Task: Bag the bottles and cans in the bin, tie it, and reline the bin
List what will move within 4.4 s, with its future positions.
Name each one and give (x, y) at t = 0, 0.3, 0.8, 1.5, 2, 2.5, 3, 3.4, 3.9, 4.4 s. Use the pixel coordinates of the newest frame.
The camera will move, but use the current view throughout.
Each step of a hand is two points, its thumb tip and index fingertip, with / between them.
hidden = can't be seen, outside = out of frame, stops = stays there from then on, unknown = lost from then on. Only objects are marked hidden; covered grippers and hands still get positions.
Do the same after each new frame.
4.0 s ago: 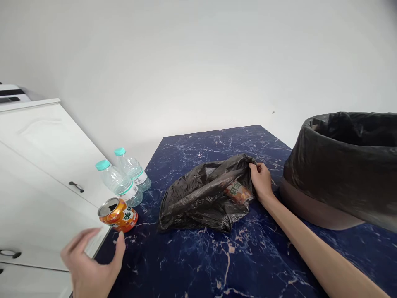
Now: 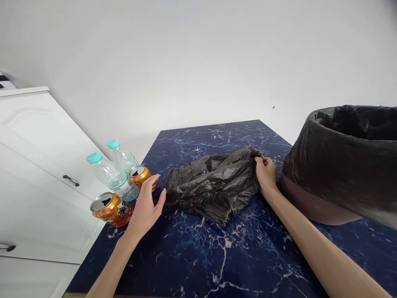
black plastic bag: (212, 186) (211, 187) (218, 189) (229, 232) (218, 233) (219, 224) (210, 228) (216, 231) (215, 236) (226, 207)
left hand: (165, 190)/(161, 176) (162, 193)/(159, 180) (176, 199)/(179, 188) (226, 204)/(226, 183) (209, 192)/(206, 181) (224, 225)/(223, 197) (199, 234)/(201, 208) (182, 249)/(188, 217) outside/(204, 270) (195, 171)/(194, 159)
right hand: (254, 156)/(255, 158) (248, 161)/(258, 154) (237, 229)/(229, 227) (247, 216)/(242, 186) (239, 189)/(233, 183) (227, 179)/(231, 168) (237, 218)/(231, 192) (253, 223)/(252, 194) (263, 258)/(257, 218) (279, 228)/(280, 236)

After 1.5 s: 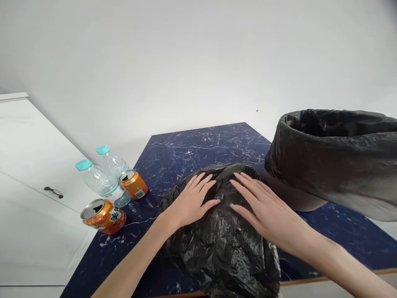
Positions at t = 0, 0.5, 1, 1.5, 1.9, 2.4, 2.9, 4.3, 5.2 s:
black plastic bag: (220, 228) (211, 230) (212, 222) (203, 226) (209, 229) (208, 232) (217, 204) (215, 198) (225, 207)
left hand: (217, 202)/(216, 183) (201, 192)/(198, 182) (217, 222)/(215, 196) (193, 232)/(194, 208) (178, 250)/(182, 217) outside/(198, 264) (187, 172)/(186, 162) (191, 186)/(192, 174) (171, 194)/(174, 177)
right hand: (236, 210)/(230, 184) (228, 187)/(223, 182) (218, 179)/(221, 169) (227, 214)/(222, 191) (243, 218)/(240, 191) (252, 248)/(244, 212) (264, 219)/(266, 227) (238, 212)/(237, 191) unknown

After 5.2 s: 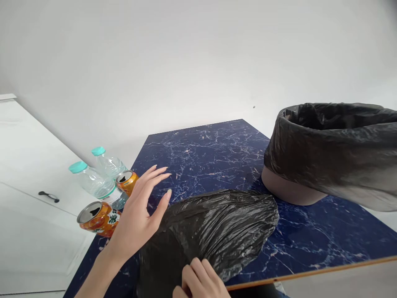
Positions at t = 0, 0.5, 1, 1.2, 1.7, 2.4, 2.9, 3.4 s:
black plastic bag: (226, 204) (237, 213) (256, 220) (255, 216) (238, 202) (228, 152) (229, 153) (249, 145)
left hand: (170, 193)/(172, 176) (214, 227)/(225, 220) (252, 234)/(258, 204) (251, 236)/(260, 204) (203, 201)/(209, 182) (197, 196)/(197, 181) stops

